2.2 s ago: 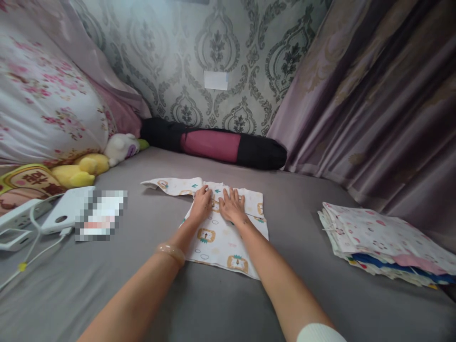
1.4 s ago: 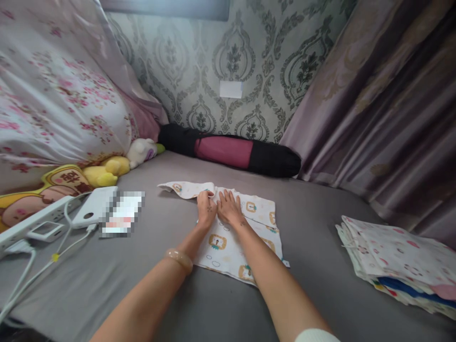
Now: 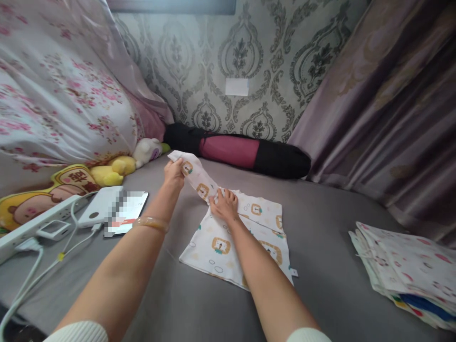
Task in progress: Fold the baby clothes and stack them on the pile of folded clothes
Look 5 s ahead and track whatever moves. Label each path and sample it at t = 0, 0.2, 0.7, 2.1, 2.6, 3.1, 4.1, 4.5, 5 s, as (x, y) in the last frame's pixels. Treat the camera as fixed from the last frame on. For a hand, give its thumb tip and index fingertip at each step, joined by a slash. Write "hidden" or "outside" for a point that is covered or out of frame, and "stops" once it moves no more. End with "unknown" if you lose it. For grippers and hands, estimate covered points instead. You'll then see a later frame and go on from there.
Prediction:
left hand: (184, 158)/(180, 156) (194, 154)/(193, 154) (240, 183)/(243, 183) (215, 206)/(218, 204) (240, 204)/(242, 197) (235, 201)/(231, 192) (244, 209)/(247, 200) (243, 205)/(243, 195) (242, 205)/(237, 195)
right hand: (211, 198)/(218, 190) (216, 196)/(219, 188) (263, 206)/(257, 205) (273, 215)/(274, 206) (275, 211)/(275, 200) (241, 213)/(243, 203) (250, 212)/(250, 202) (255, 210)/(257, 200) (259, 211)/(261, 203)

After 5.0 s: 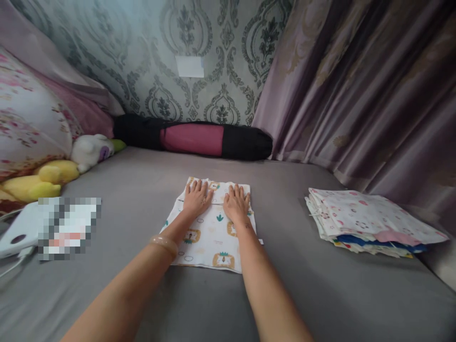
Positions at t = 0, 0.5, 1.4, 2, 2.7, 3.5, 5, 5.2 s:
left hand: (211, 191)/(207, 183) (206, 188)/(197, 182) (214, 195)/(216, 184) (210, 191)/(209, 182) (212, 202)/(210, 188) (195, 211)/(197, 198) (198, 260)/(198, 259) (177, 256)/(184, 256)
right hand: (228, 194)/(231, 186) (236, 193)/(244, 187) (220, 195)/(216, 186) (226, 193)/(226, 183) (219, 205)/(216, 194) (234, 213)/(231, 200) (233, 261)/(228, 265) (250, 259)/(238, 260)

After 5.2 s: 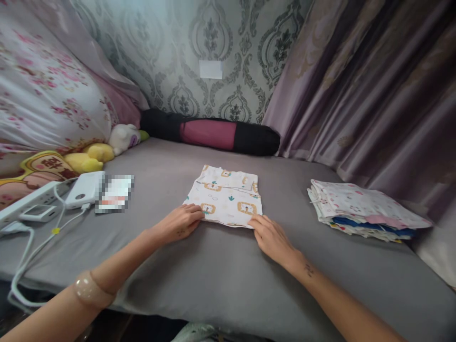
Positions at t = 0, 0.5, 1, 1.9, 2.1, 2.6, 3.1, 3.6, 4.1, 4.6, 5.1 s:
left hand: (200, 220)/(204, 221) (181, 215)/(193, 213) (191, 196)/(192, 198) (202, 175)/(203, 174) (201, 176)/(203, 175) (212, 175)/(210, 170) (226, 187)/(227, 179) (227, 186)/(225, 178) (224, 183)/(221, 176) (219, 183)/(214, 176) (211, 182)/(206, 175)
right hand: (257, 228)/(248, 229) (276, 231)/(256, 225) (268, 209)/(260, 209) (261, 184)/(260, 184) (261, 183)/(259, 183) (253, 180)/(254, 176) (230, 189)/(229, 179) (232, 187)/(233, 178) (235, 187)/(238, 178) (237, 188)/(240, 179) (247, 186)/(256, 181)

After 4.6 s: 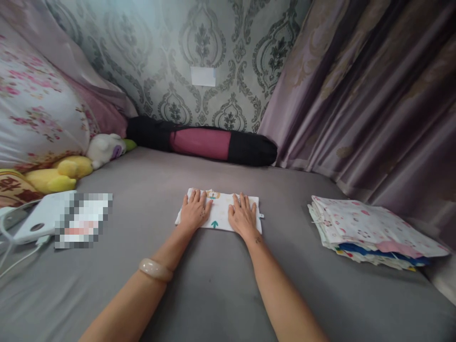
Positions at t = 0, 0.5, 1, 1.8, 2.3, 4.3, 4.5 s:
left hand: (210, 202)/(206, 192) (202, 201)/(196, 192) (203, 198)/(198, 190) (217, 206)/(214, 194) (205, 193)/(207, 189) unknown
right hand: (231, 206)/(235, 195) (242, 204)/(252, 197) (238, 203)/(243, 194) (231, 207)/(233, 195) (225, 205)/(228, 195) (182, 201)/(187, 191) (184, 199)/(188, 189)

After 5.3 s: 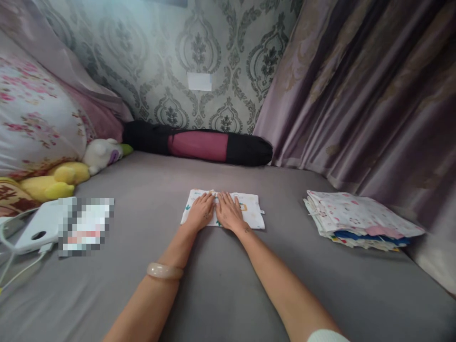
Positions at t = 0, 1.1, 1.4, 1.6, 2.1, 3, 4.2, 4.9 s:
left hand: (214, 205)/(217, 199) (215, 204)/(214, 196) (214, 203)/(213, 197) (207, 200)/(207, 194) (207, 198)/(204, 198) (202, 194)/(204, 191) (194, 212)/(208, 211) (223, 209)/(224, 203)
right hand: (218, 204)/(218, 194) (240, 203)/(245, 194) (240, 202)/(246, 195) (245, 202)/(254, 195) (246, 200)/(249, 194) (250, 200)/(245, 197) (261, 217)/(251, 216) (236, 211)/(233, 202)

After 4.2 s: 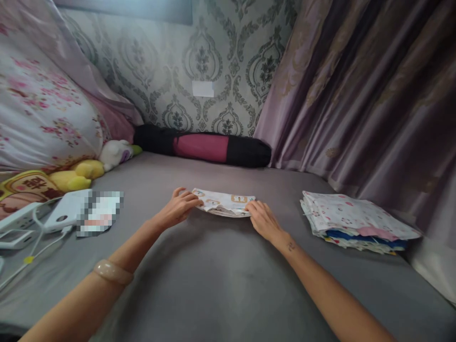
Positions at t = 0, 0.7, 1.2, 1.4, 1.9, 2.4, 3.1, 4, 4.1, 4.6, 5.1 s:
left hand: (191, 206)/(204, 205) (218, 205)/(221, 200) (222, 208)/(220, 199) (221, 201)/(221, 198) (222, 204)/(223, 197) (221, 204)/(220, 196) (213, 201)/(211, 194) (205, 197)/(201, 191) (204, 197)/(201, 191) (196, 203)/(198, 198) (191, 201)/(194, 195)
right hand: (254, 213)/(245, 213) (231, 207)/(228, 199) (228, 209)/(228, 200) (228, 204)/(227, 196) (225, 206)/(224, 197) (229, 206)/(230, 197) (233, 205)/(235, 197) (245, 203)/(250, 197) (244, 202)/(248, 197) (233, 205)/(235, 198) (229, 204)/(231, 197)

